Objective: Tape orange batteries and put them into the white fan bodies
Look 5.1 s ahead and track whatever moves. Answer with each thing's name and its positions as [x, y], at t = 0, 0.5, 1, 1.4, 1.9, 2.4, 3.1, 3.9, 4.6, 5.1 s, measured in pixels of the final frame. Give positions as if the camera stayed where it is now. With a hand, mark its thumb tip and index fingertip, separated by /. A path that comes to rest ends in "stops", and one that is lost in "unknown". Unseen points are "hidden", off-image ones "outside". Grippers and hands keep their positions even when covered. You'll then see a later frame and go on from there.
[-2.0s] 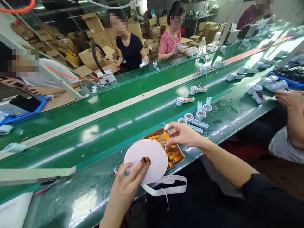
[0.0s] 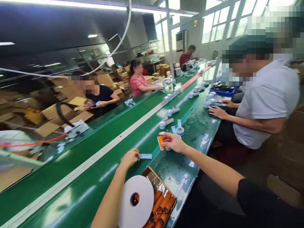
white tape roll: [135, 200] [135, 200] [135, 200] [129, 213] [123, 227] [131, 221] [137, 186] [159, 185] [150, 181] [150, 181]
orange battery: [161, 142] [145, 155] [154, 144] [163, 135] stops
orange battery: hidden hidden hidden hidden [156, 195] [153, 185] [169, 136] [189, 127] [213, 137] [165, 140]
white fan body: [142, 156] [143, 154] [141, 148] [170, 125] stops
white fan body: [174, 148] [174, 148] [174, 148] [174, 148] [174, 148] [174, 148] [174, 148] [174, 148] [173, 145] [143, 153]
left hand: [138, 158]/[139, 158] [143, 152]/[142, 151] [142, 174]/[142, 163] outside/[131, 217] outside outside/[134, 227] [146, 195]/[140, 186] [161, 208]/[161, 188] [171, 147]/[173, 148] [143, 156]/[142, 154]
right hand: [161, 144]/[159, 136] [147, 158]/[144, 154] [146, 154]/[146, 152] [158, 194]/[158, 193] [156, 205]/[154, 203] [148, 197]/[143, 192] [162, 145]/[165, 137] [183, 135]/[187, 133] [212, 137]/[216, 135] [162, 142]/[163, 134]

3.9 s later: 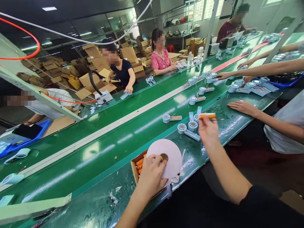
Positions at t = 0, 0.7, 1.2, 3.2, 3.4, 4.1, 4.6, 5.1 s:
white tape roll: [164, 158] [157, 153] [157, 153] hidden [130, 193] [125, 182] [136, 167] [154, 157]
orange battery: [208, 116] [231, 133] [177, 124] [175, 117] stops
orange battery: hidden hidden hidden hidden hidden [96, 188] [80, 195] [203, 114]
white fan body: [185, 130] [185, 128] [154, 129] [169, 117] stops
left hand: [163, 175]/[166, 160] [182, 130]/[185, 132] [154, 131]/[154, 130] unknown
right hand: [200, 121]/[205, 120] [235, 130]/[240, 129] [175, 123]/[178, 115] [151, 174]/[154, 166] [152, 176]/[154, 168] [150, 160]/[149, 153] [153, 155]/[155, 144] [207, 116]/[210, 111]

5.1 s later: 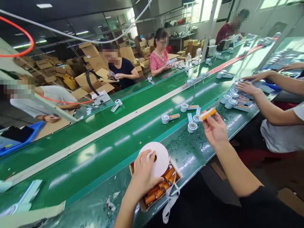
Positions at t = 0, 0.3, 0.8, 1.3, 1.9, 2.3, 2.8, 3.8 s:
white tape roll: [154, 158] [154, 157] [154, 157] [154, 157] [154, 157] [148, 163] [142, 163] [129, 182]
orange battery: [208, 115] [229, 128] [240, 124] [149, 127] [149, 133] [149, 139] stops
white fan body: [192, 125] [192, 125] [167, 119] [150, 132] [150, 139] [141, 138] stops
left hand: [163, 175]/[159, 153] [197, 137]/[191, 124] [166, 125]/[164, 122] [153, 128]/[152, 126] [156, 133]/[155, 129] [151, 182]/[152, 166] [151, 178]/[147, 163] [133, 201]/[135, 183]
right hand: [209, 116]/[212, 112] [220, 136]/[222, 132] [227, 133]/[229, 130] [157, 131]/[154, 127] [157, 136]/[158, 135] [162, 138]/[160, 137] [163, 159]/[164, 156] [156, 159]/[154, 152]

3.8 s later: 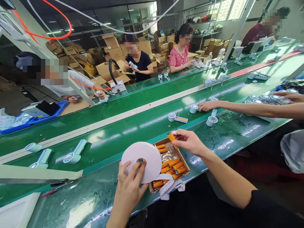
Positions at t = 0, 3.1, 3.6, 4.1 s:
white tape roll: [142, 162] [151, 157] stops
white fan body: [212, 120] hidden [165, 131] [161, 118]

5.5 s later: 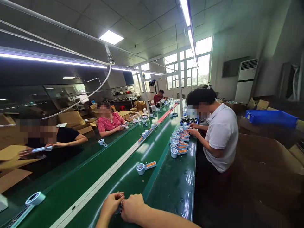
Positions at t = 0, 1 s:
white fan body: [120, 208] [123, 201]
right hand: [122, 214]/[123, 209] [125, 209]/[127, 205]

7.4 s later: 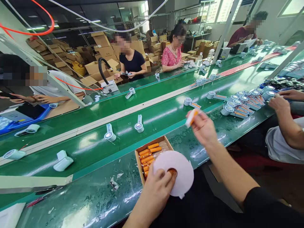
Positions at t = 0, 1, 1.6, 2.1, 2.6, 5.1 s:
white tape roll: [173, 173] [153, 163] [153, 163] [153, 163] [153, 163] hidden
orange battery: [192, 118] [187, 133] [154, 121] [156, 123] [159, 125] [170, 118]
white fan body: [139, 125] [150, 125] [152, 124] [153, 125] [152, 124] [163, 118]
left hand: [167, 182]/[173, 169] [149, 129]/[148, 126] [151, 127]/[150, 125] [154, 123]/[152, 122] [158, 155]/[156, 138] unknown
right hand: [192, 120]/[193, 114] [188, 131]/[187, 123] [154, 123]/[153, 122] [158, 125]/[158, 125] [158, 123]/[157, 124] [174, 138]/[169, 136]

